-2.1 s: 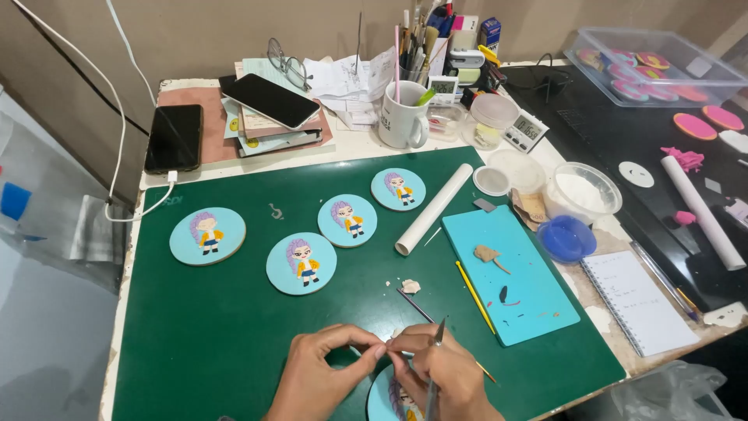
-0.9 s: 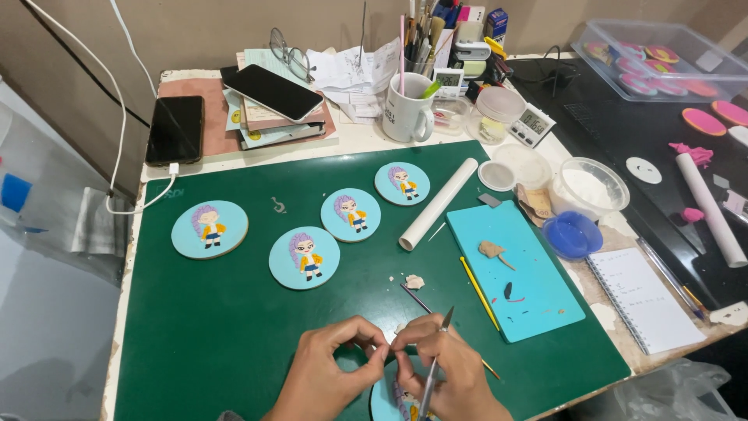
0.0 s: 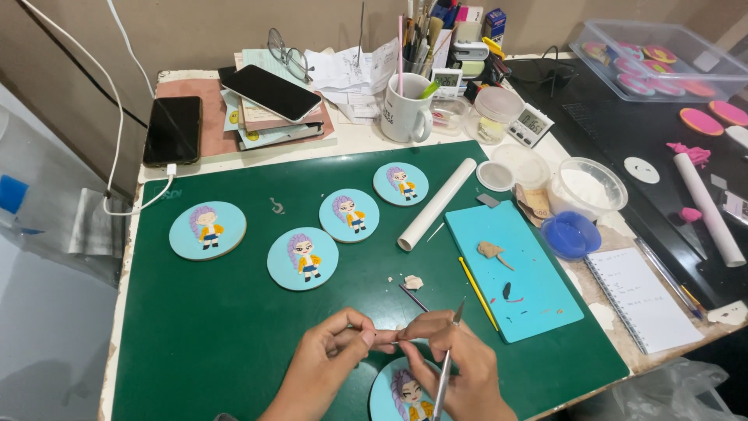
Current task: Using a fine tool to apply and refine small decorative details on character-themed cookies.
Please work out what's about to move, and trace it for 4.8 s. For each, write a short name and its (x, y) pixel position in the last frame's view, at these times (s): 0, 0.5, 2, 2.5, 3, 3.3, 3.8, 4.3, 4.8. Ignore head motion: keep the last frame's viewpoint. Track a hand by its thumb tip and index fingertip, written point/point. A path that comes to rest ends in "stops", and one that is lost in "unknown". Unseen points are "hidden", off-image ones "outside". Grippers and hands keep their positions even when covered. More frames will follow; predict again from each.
silver craft knife: (445, 368) (442, 373) (461, 366) (462, 366) (508, 390) (528, 403) (476, 418) (467, 419) (462, 420)
round blue character cookie: (409, 395) (409, 395) (409, 395) (409, 395) (409, 395) (405, 399) (368, 382) (360, 383) (373, 386)
left hand: (373, 330)/(374, 341) (363, 322)/(367, 336) (358, 315)/(362, 334) (358, 315)/(361, 335) (371, 337)/(366, 344) (377, 347)/(369, 348) (373, 348)/(367, 344) (394, 380)/(387, 377) (395, 381)/(385, 381)
right hand: (402, 344)/(435, 361) (421, 334)/(418, 343) (441, 327)/(456, 359) (443, 327)/(457, 359) (472, 375)/(492, 398) (485, 418)/outside (448, 395)/(468, 412) (439, 405)/(462, 419) (434, 403)/outside

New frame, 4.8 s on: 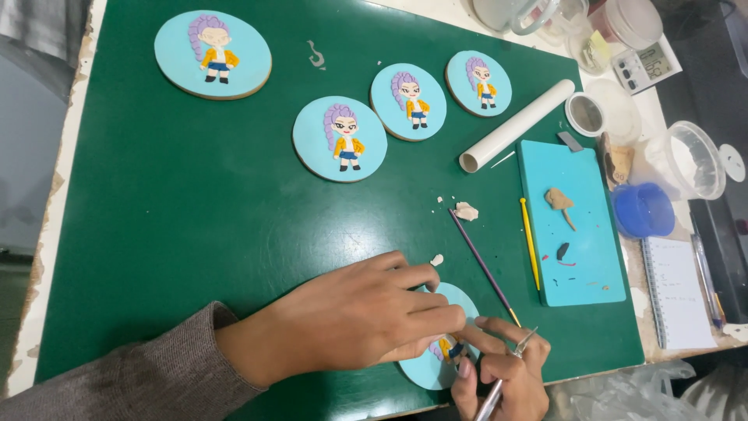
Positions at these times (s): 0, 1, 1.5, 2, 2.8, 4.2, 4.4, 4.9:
silver craft knife: (499, 382) (518, 384) (498, 380) (496, 382) (498, 382) (501, 384) (499, 382) (507, 377)
left hand: (437, 324)/(429, 323) (435, 333)/(437, 326) (434, 323)/(434, 313) (441, 315)/(427, 308) (453, 325)/(446, 325) (459, 325)/(453, 331) (461, 323)/(452, 328) (451, 293)/(468, 308)
right hand: (470, 356)/(484, 382) (486, 350)/(515, 365) (471, 355)/(496, 365) (467, 358)/(494, 369) (455, 334)/(458, 319) (469, 332)/(463, 324) (466, 329)/(466, 331) (478, 320)/(474, 316)

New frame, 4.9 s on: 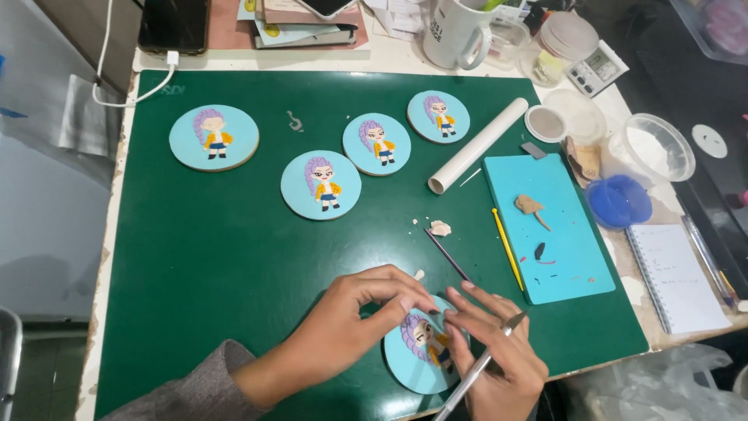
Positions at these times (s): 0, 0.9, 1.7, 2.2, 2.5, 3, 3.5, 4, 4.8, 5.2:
silver craft knife: (479, 366) (474, 360) (473, 362) (474, 362) (464, 361) (463, 361) (497, 377) (497, 373) (499, 374) (488, 386)
left hand: (414, 296)/(434, 308) (385, 269)/(441, 269) (388, 270)/(433, 270) (388, 267)/(435, 271) (382, 263)/(435, 264) (389, 266)/(432, 262) (395, 271)/(433, 266) (403, 285)/(436, 272) (402, 289)/(435, 273) (395, 276)/(422, 263)
right hand: (449, 319)/(444, 315) (469, 309)/(461, 284) (469, 308)/(464, 283) (471, 310)/(462, 285) (477, 311)/(465, 275) (478, 310)/(461, 275) (490, 330)/(473, 307) (490, 327)/(470, 299) (489, 329)/(467, 307) (474, 347)/(444, 326)

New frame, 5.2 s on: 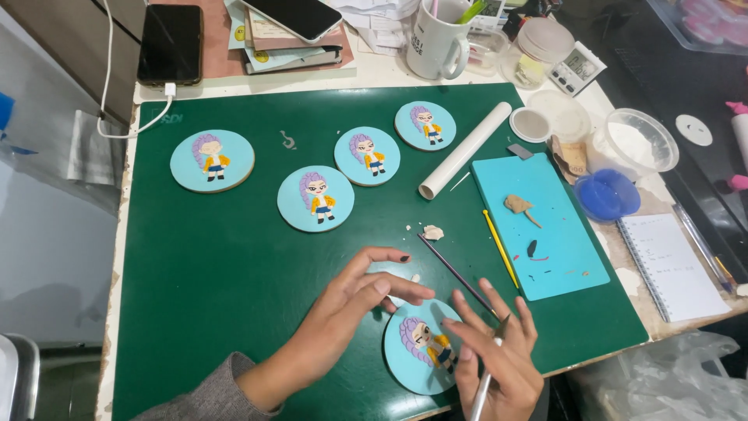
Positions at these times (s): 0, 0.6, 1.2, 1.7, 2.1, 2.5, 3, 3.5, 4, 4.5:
silver craft knife: (485, 380) (462, 384) (459, 386) (457, 385) (473, 377) (473, 374) (468, 374) (475, 382) (516, 364) (486, 354)
left hand: (389, 279)/(416, 266) (402, 291)/(398, 295) (401, 294)/(398, 298) (402, 294)/(398, 300) (402, 294)/(398, 300) (401, 296)/(400, 301) (401, 298)/(399, 299) (392, 293)/(407, 290) (422, 388)/(427, 273) (419, 399)/(433, 281)
right hand: (469, 343)/(441, 326) (441, 355)/(420, 344) (439, 354)/(418, 343) (441, 349)/(419, 340) (450, 353)/(436, 352) (452, 353)/(435, 353) (445, 352)/(424, 344) (454, 351)/(442, 356) (499, 356)/(481, 354) (464, 364)/(455, 360)

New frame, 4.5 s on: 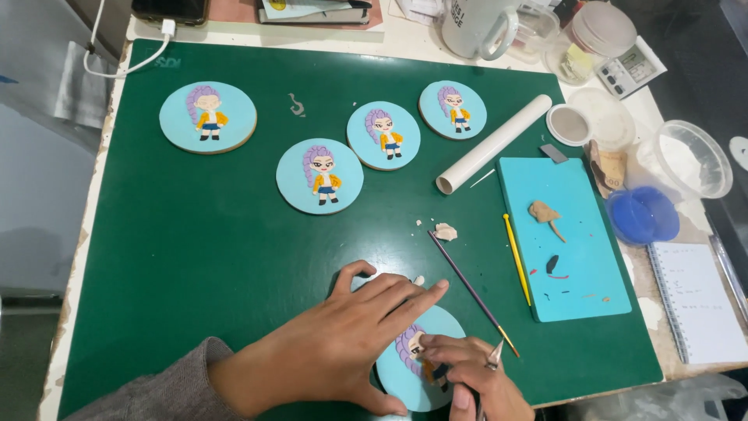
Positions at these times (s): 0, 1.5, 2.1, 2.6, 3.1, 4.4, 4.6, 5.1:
silver craft knife: (487, 377) (526, 366) (513, 368) (527, 382) outside hidden hidden (491, 333)
thin purple paintbrush: (473, 292) (473, 292) (473, 292) (473, 292) (473, 292) (473, 292) (473, 292) (463, 276)
left hand: (408, 420)/(441, 292) (399, 416)/(433, 293) (391, 417)/(432, 290) (396, 395)/(426, 285) (505, 280)/(499, 231) outside outside (345, 247)/(364, 252)
right hand: (461, 384)/(451, 377) (476, 383)/(487, 397) (477, 380)/(479, 383) (496, 401)/(490, 381) (516, 404)/(487, 360) (559, 327)/(548, 299) (541, 321)/(538, 300) (486, 311)/(493, 317)

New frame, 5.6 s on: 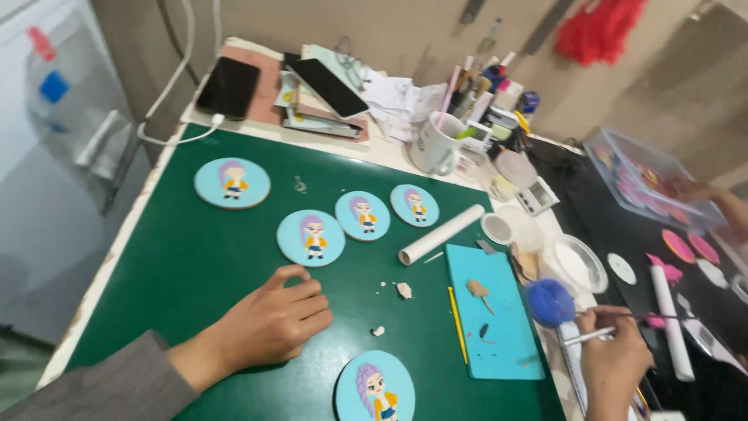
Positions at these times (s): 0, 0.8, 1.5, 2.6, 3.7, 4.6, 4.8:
silver craft knife: (591, 336) (576, 339) (476, 381) (466, 402) (488, 376) (479, 367) (475, 362)
round blue character cookie: (375, 392) (391, 372) (382, 375) (380, 371) (379, 368) (377, 381) (376, 382)
thin purple paintbrush: (637, 315) (629, 317) (457, 403) (406, 409) (430, 324) stops
left hand: (304, 304)/(309, 324) (368, 379)/(393, 355) (347, 350)/(398, 352) (347, 362)/(375, 365) (356, 375)/(392, 341) (343, 401)/(391, 346) (333, 398)/(378, 358)
right hand: (587, 313)/(593, 321) (588, 316)/(586, 324) (437, 407)/(432, 395) (415, 409)/(417, 416) (479, 329)/(469, 331) (459, 339)/(471, 342) (464, 351)/(473, 356)

